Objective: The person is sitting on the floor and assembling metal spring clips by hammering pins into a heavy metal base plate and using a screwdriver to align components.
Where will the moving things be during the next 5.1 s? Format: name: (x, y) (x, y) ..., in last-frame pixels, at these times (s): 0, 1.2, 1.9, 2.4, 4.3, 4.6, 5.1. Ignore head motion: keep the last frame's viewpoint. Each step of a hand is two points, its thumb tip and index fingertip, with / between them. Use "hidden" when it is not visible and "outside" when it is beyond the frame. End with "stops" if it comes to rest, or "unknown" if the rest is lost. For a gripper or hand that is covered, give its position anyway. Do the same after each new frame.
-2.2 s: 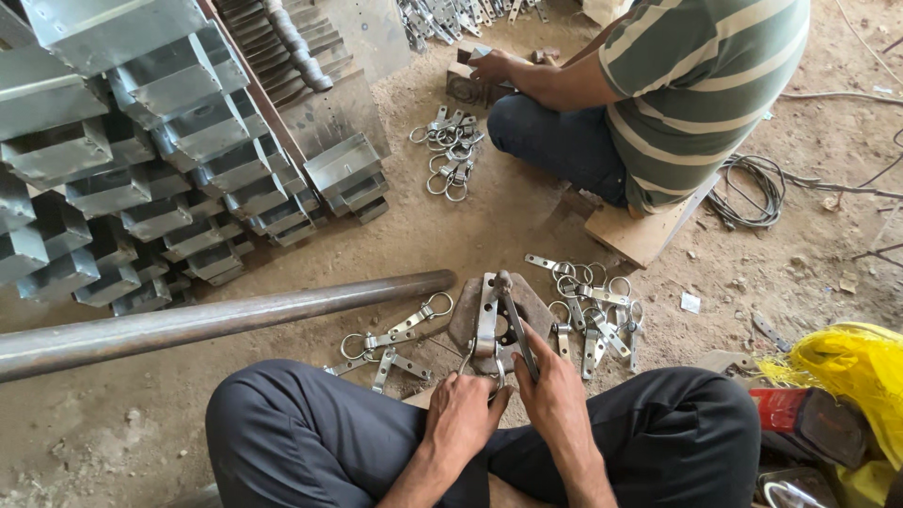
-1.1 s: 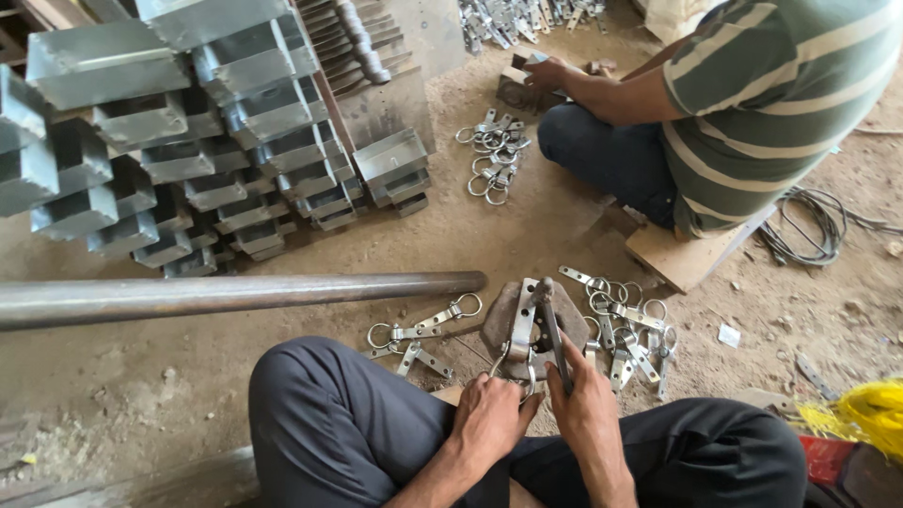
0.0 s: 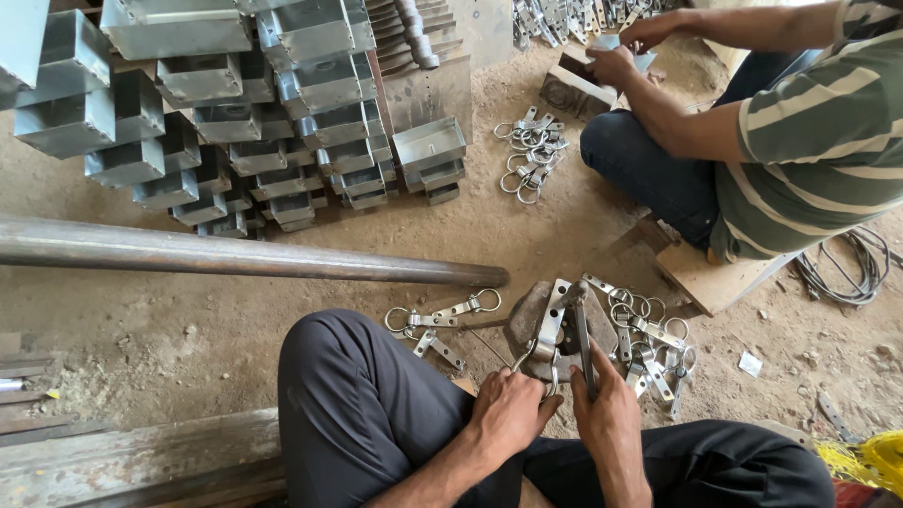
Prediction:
small steel-handled hammer: (583, 339) (592, 330) (613, 332) (586, 367) (592, 393) stops
metal strap clip with ring: (546, 340) (552, 330) (546, 298) (513, 274) (546, 283) (524, 293) (445, 336)
sheet-metal tray of small parts: hidden (711, 275) (711, 275) (711, 275) outside outside outside
left hand: (560, 399)/(537, 402) (570, 392)/(545, 396) (541, 344)/(521, 351) (512, 313)/(497, 324) (520, 326)/(505, 342) (506, 313)/(491, 323) (458, 329)/(437, 329)
right hand: (575, 368)/(593, 339) (579, 364)/(597, 338) (596, 372)/(614, 333) (581, 363)/(613, 334) outside outside outside

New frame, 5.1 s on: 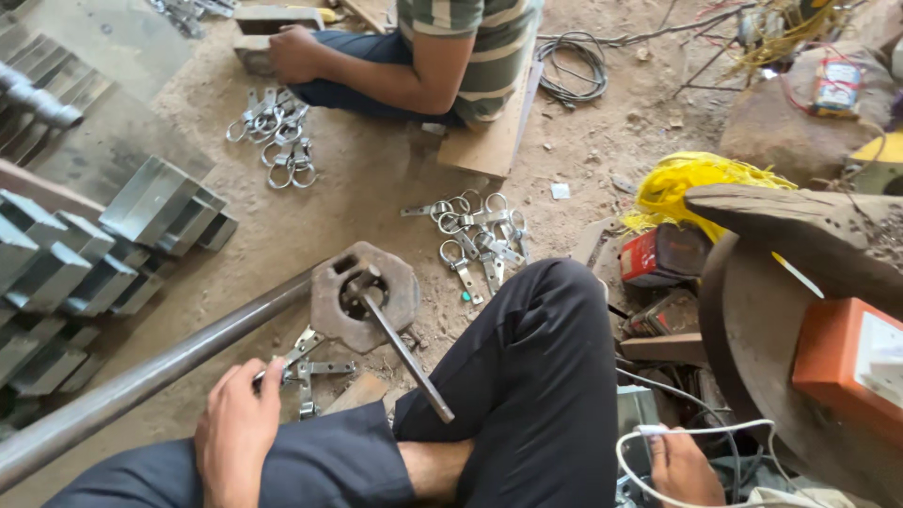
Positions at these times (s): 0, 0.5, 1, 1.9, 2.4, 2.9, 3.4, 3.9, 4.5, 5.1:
small steel-handled hammer: (399, 347) (399, 347) (399, 347) (399, 347) (399, 347) (399, 347) (463, 265) (473, 269) (475, 274) (473, 278)
metal strap clip with ring: (271, 375) (268, 325) (485, 384) outside hidden hidden hidden hidden hidden hidden
sheet-metal tray of small parts: (638, 437) (642, 459) (641, 449) stops
hexagonal iron base plate: (364, 296) (364, 296) (364, 296) (364, 296) (364, 296) (385, 273) (389, 269) (385, 274) (392, 269) (382, 274)
left hand: (274, 362)/(262, 373) (280, 322)/(276, 325) (451, 464)/(436, 454) (346, 349)/(341, 339) (337, 321)/(336, 311) (333, 265)/(316, 248) (369, 262)/(328, 244) (365, 262)/(351, 230) (386, 270)/(328, 243) (363, 271)/(355, 230)
right hand: (655, 434)/(656, 427) (659, 417)/(663, 399) (526, 391)/(476, 349) outside outside (419, 340)/(442, 286) (457, 268)/(444, 263) (475, 265)/(456, 260) stops

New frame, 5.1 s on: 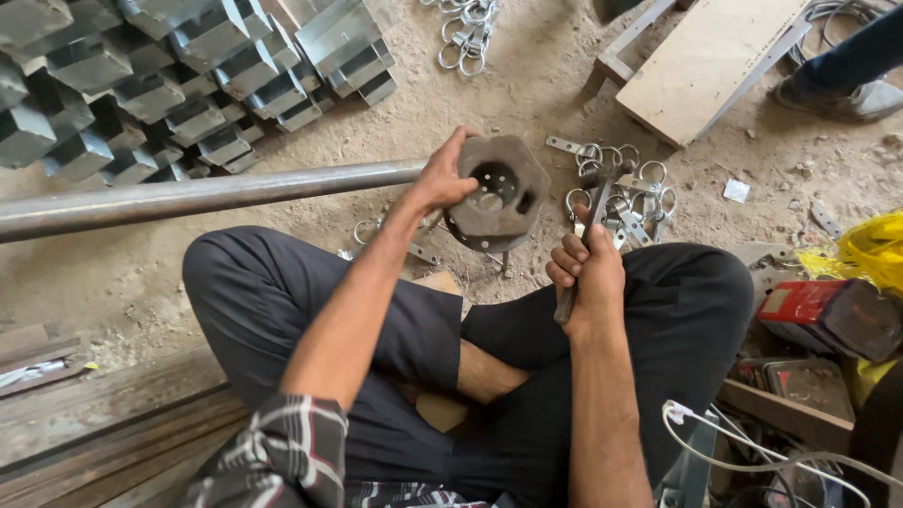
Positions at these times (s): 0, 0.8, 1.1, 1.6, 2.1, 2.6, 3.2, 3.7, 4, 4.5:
small steel-handled hammer: (587, 230) (570, 228) (547, 231) (555, 228) (551, 242) (551, 223) (559, 227) (562, 213) (549, 208) (556, 217)
hexagonal iron base plate: (495, 190) (493, 191) (490, 193) (496, 191) (501, 198) (507, 191) (500, 194) (534, 187) stops
left hand: (474, 184)/(482, 139) (482, 160)/(458, 142) (480, 161)/(453, 149) (477, 187)/(466, 143) (482, 186)/(481, 148) (479, 182)/(476, 142) (476, 189)/(472, 144) (411, 97)/(416, 96) (629, 224)/(649, 226) (670, 461)/(665, 457)
right hand: (598, 225)/(578, 210) (577, 222)/(559, 215) (553, 223)/(537, 222) (559, 224)/(544, 220) (556, 232)/(538, 229) (553, 221)/(535, 223) (560, 224)/(542, 223) (556, 218)/(543, 218) (548, 203)/(541, 212) (553, 211)/(551, 218)

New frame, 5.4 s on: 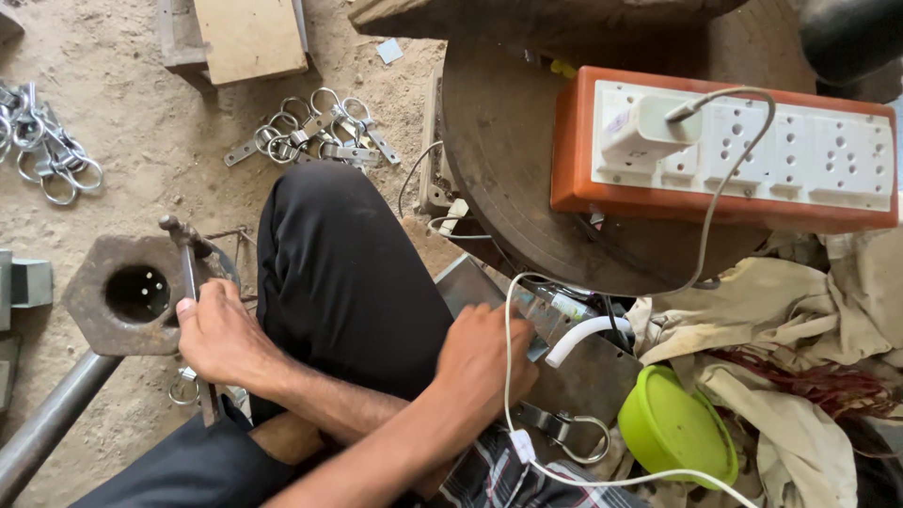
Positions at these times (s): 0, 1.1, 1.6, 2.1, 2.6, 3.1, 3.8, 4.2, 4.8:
small steel-handled hammer: (193, 308) (213, 299) (242, 293) (261, 295) (251, 330) (237, 373) (196, 380) (271, 371) outside
small flat metal piece: hidden (140, 398) (197, 326) (223, 340) (137, 370) stops
large heavy hammer: hidden hidden hidden hidden outside (20, 116) (25, 452) (25, 446) (42, 470)
left hand: (520, 360)/(513, 347) (174, 375)/(151, 367) (218, 327)/(203, 323) (220, 354)/(205, 337) outside (99, 166)/(157, 142) (43, 438)/(86, 430) (44, 429)/(90, 427) (252, 344)/(269, 354)
right hand: (208, 290)/(226, 281) (263, 281)/(259, 290) (274, 260)/(265, 265) (292, 262)/(281, 270) (257, 274)/(249, 269) (254, 289)/(245, 286) (468, 249)/(443, 220) (467, 240)/(449, 195) (559, 485)/(556, 450)

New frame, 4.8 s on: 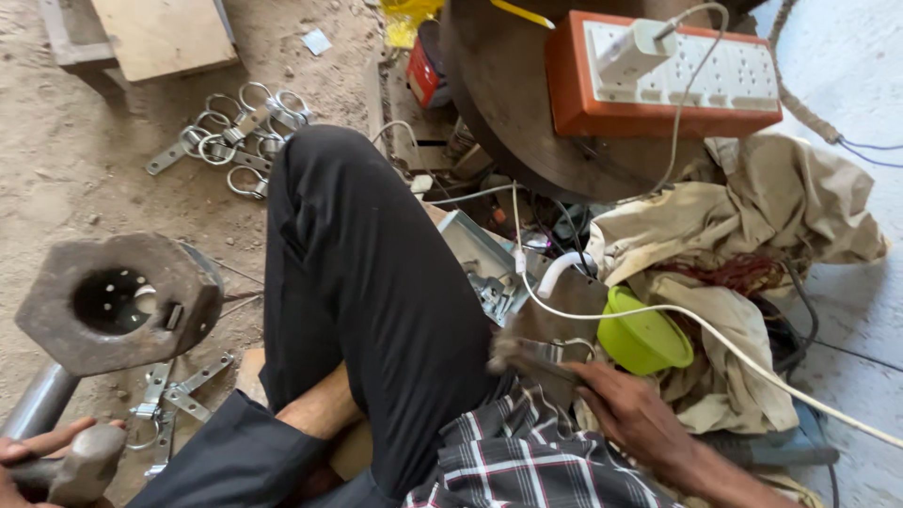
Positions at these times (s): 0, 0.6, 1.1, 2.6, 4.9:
small steel-handled hammer: (571, 378) (591, 368) stops
large heavy hammer: (63, 468) (81, 475) (116, 443) (63, 462) (61, 464)
steel chisel punch: outside outside outside (709, 258) outside
left hand: (262, 323)/(278, 336) (450, 295)/(450, 313) (353, 293)/(361, 309) (248, 311)/(269, 318) outside/(3, 464)
right hand: (579, 392)/(569, 364) (588, 386)/(605, 356) (793, 171)/(756, 166) (770, 291)/(776, 241) outside

